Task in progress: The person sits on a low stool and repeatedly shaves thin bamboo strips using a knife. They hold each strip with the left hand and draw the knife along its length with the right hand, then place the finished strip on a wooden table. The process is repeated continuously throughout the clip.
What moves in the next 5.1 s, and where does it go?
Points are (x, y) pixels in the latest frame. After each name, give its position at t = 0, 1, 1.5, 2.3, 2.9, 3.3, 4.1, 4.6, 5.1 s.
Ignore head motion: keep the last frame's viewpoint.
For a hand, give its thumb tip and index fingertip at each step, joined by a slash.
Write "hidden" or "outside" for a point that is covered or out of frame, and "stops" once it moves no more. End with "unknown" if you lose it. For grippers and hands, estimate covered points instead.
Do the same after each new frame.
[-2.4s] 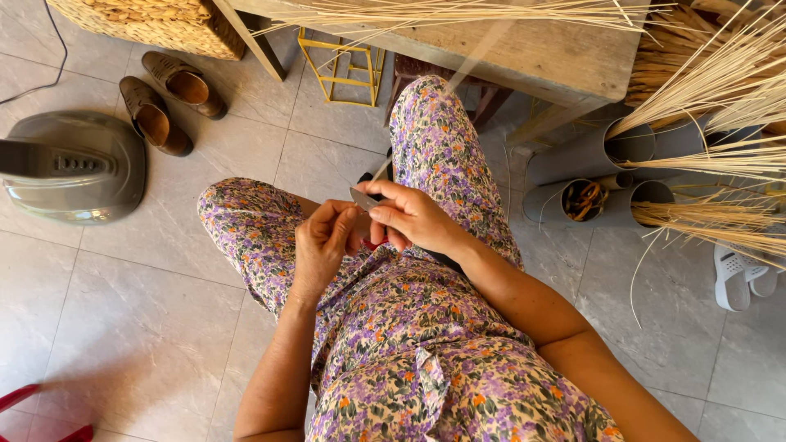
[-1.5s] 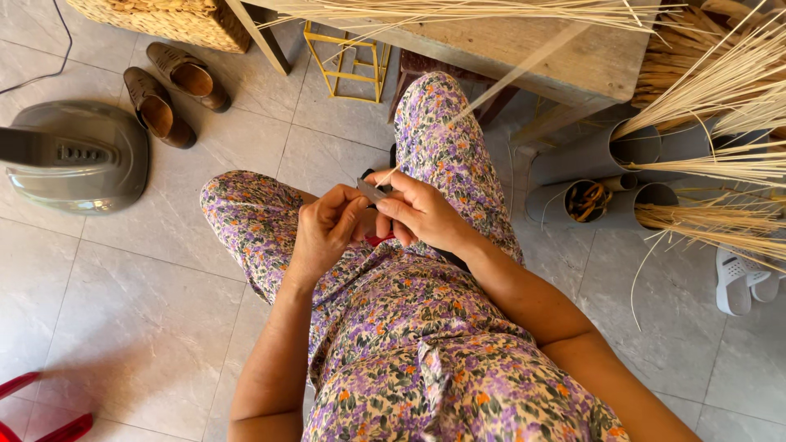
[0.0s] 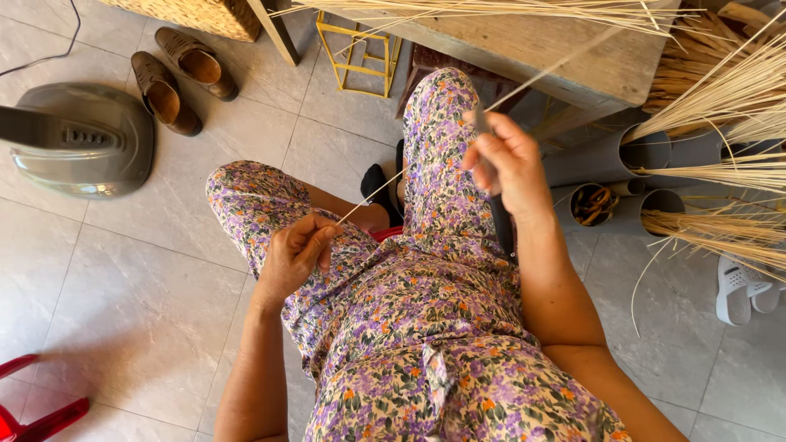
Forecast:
black-handled knife: (491, 178) (451, 199) (452, 190) (449, 194) (483, 172) (443, 198) (447, 194) (473, 183) (457, 183)
thin bamboo strip: (479, 118) (420, 112) (442, 124) (451, 119) (458, 127) (432, 126) (434, 129) (445, 139) (408, 154)
left hand: (332, 227)/(338, 233) (339, 215)/(347, 220) (340, 221)/(345, 227) (344, 214)/(349, 219) (361, 217)/(354, 209) (358, 210)/(361, 208) (320, 228)/(328, 218) (322, 226)/(324, 203) outside/(582, 394)
right hand: (479, 137)/(466, 121) (427, 168)/(413, 140) (432, 155)/(418, 145) (426, 161)/(412, 149) (476, 126)/(463, 114) (421, 171)/(409, 150) (426, 162)/(416, 147) (461, 134)/(455, 132) (449, 135)/(440, 126)

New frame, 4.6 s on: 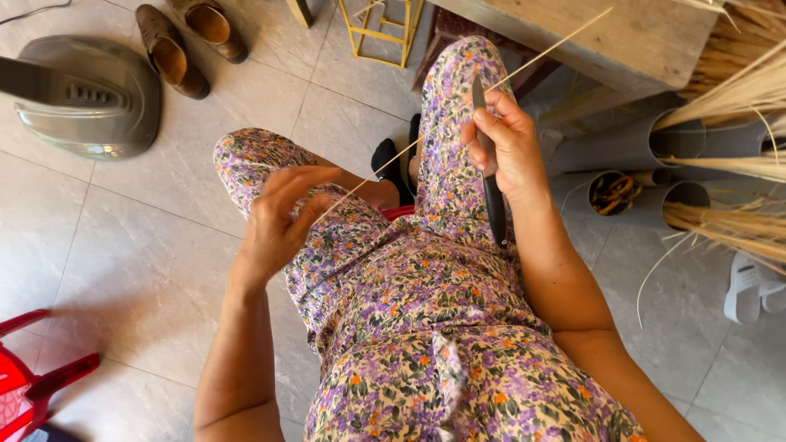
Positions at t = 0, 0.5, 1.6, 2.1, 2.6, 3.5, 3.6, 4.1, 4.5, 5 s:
black-handled knife: (488, 162) (470, 162) (513, 123) (451, 119) (462, 109) (459, 107) (458, 106) (453, 155) (427, 178) (409, 189)
thin bamboo strip: (462, 113) (420, 128) (535, 49) outside hidden hidden hidden hidden hidden hidden
thin bamboo strip: hidden hidden hidden hidden hidden hidden hidden outside (359, 113) (356, 136)
left hand: (328, 200)/(330, 175) outside/(629, 411) (408, 134)/(415, 113) outside outside unknown
right hand: (479, 109)/(473, 106) (465, 109)/(456, 99) (524, 69)/(515, 53) (446, 75)/(428, 64) (458, 71)/(438, 59) (457, 67)/(437, 53) (454, 65)/(434, 60) (454, 98)/(444, 92) (415, 144)/(396, 110) (383, 153)/(374, 127)

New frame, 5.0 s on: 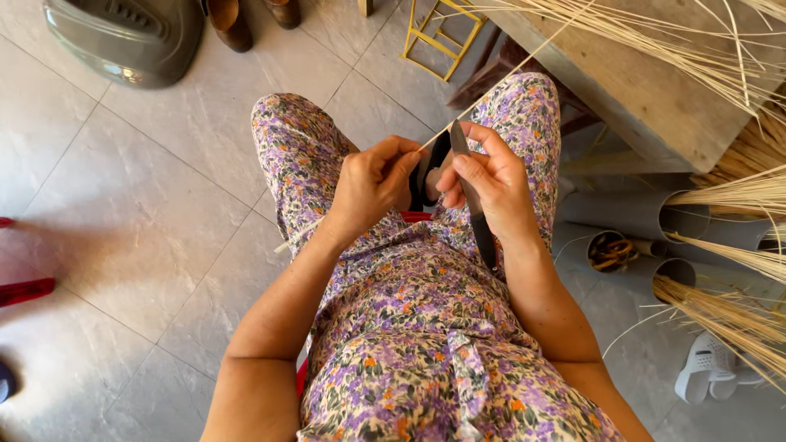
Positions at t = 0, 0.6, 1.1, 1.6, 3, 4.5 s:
black-handled knife: (473, 196) (461, 192) (465, 202) (484, 192) (558, 183) (602, 199)
thin bamboo strip: (440, 134) (425, 124) (429, 130) (469, 158) (461, 140) (381, 184)
left hand: (414, 154)/(417, 154) (440, 134)/(430, 146) (444, 142)/(439, 151) (437, 183)/(449, 177) (485, 151)/(482, 146) (352, 189)/(363, 196)
right hand: (461, 156)/(456, 130) (524, 129)/(525, 110) (461, 177)/(444, 165) (475, 172)/(469, 150) (563, 159)/(567, 144) (618, 172)/(617, 152)

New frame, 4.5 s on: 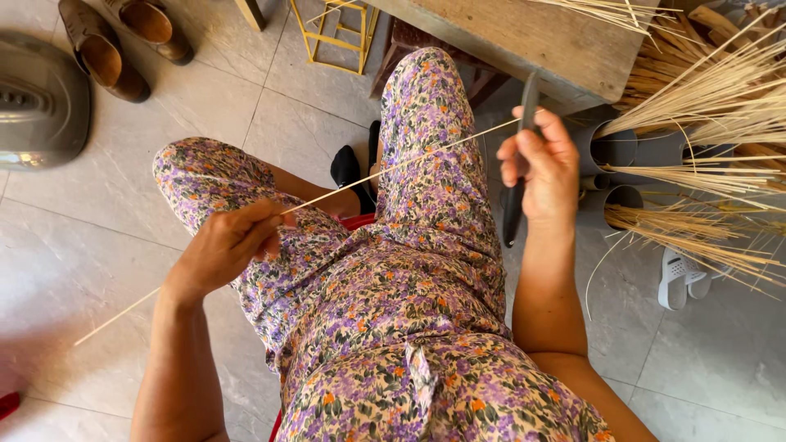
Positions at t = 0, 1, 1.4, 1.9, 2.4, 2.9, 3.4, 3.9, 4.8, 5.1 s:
black-handled knife: (519, 160) (438, 194) (443, 191) (450, 188) (508, 172) (510, 164) (443, 197) (509, 180) (485, 199) (404, 223)
thin bamboo strip: (301, 206) (377, 182) (389, 179) (376, 185) (345, 202) (312, 216) (353, 203) (313, 189) (314, 216) (368, 198)
left hand: (273, 219)/(289, 222) (316, 216)/(329, 223) (309, 219)/(326, 226) (298, 222)/(312, 230) (288, 226)/(303, 235) (266, 235)/(285, 242) (303, 224)/(318, 235) (274, 219)/(292, 225) (309, 221)/(324, 229) (345, 215)/(356, 227)
right hand: (525, 130)/(520, 111) (427, 177)/(419, 151) (437, 176)/(428, 153) (442, 177)/(431, 147) (508, 151)/(507, 111) (514, 136)/(502, 125) (433, 180)/(421, 165) (511, 150)/(511, 115) (479, 164)/(477, 127) (386, 210)/(372, 189)

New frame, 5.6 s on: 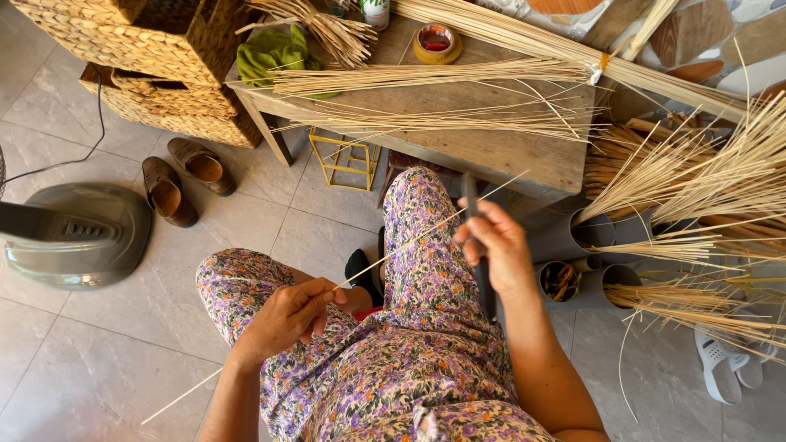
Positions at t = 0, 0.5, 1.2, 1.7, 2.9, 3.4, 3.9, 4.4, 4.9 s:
black-handled knife: (479, 246) (432, 280) (435, 280) (417, 288) (444, 254) (470, 238) (441, 257) (491, 233) (477, 241)
thin bamboo strip: (338, 287) (344, 294) (350, 273) (373, 272) (399, 249) (397, 253) (395, 254) (356, 259) (386, 264)
left hand: (329, 290)/(343, 299) (349, 290)/(357, 303) (344, 280)/(356, 273) (360, 287)/(366, 273) (360, 278)/(368, 279) (344, 287)/(355, 285) (356, 281)/(365, 280) (328, 286)/(336, 284) (340, 290)/(350, 290)
right hand: (470, 219)/(460, 201) (417, 260)/(407, 252) (421, 256)/(411, 237) (402, 273)/(391, 261) (434, 243)/(425, 230) (460, 221)/(452, 208) (428, 242)/(419, 232) (487, 212)/(486, 187) (470, 223)/(462, 213)

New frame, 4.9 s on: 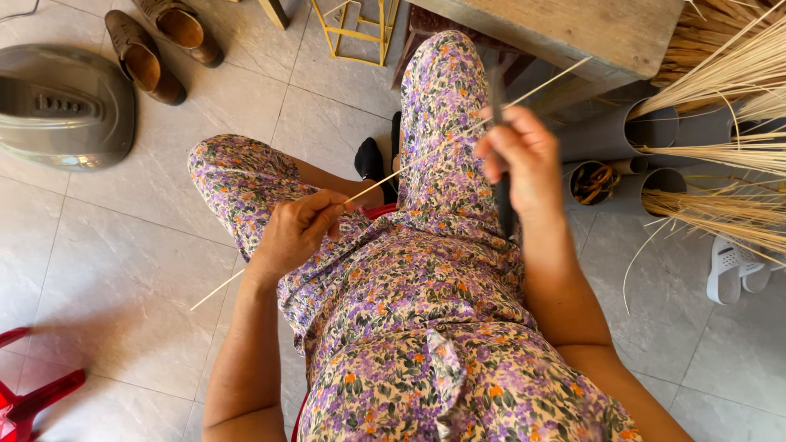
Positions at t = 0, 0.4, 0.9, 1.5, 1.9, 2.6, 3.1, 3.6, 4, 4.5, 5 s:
black-handled knife: (501, 153) (501, 169) (440, 194) (493, 160) (481, 165) (513, 147) (550, 135) (471, 171) (510, 174) (455, 193) (518, 154)
thin bamboo strip: (391, 177) (374, 163) (411, 173) (402, 171) (401, 172) (373, 177) (335, 177) (354, 174) (371, 197) (394, 175) (287, 147)
left hand: (337, 206)/(349, 206) (325, 201)/(336, 202) (360, 207)/(369, 208) (339, 203)/(353, 203) (336, 205)/(350, 205) (310, 207)/(321, 208) (286, 209)/(297, 207) (335, 193)/(344, 190) (353, 209)/(361, 205) (387, 190)/(392, 183) (291, 157)/(296, 148)
right hand: (496, 130)/(487, 117) (495, 138)/(491, 103) (428, 178)/(416, 161) (486, 137)/(474, 124) (473, 143)/(461, 130) (511, 121)/(502, 105) (558, 104)/(554, 82) (464, 154)/(455, 113) (506, 138)/(503, 124) (441, 175)/(431, 153) (517, 122)/(511, 108)

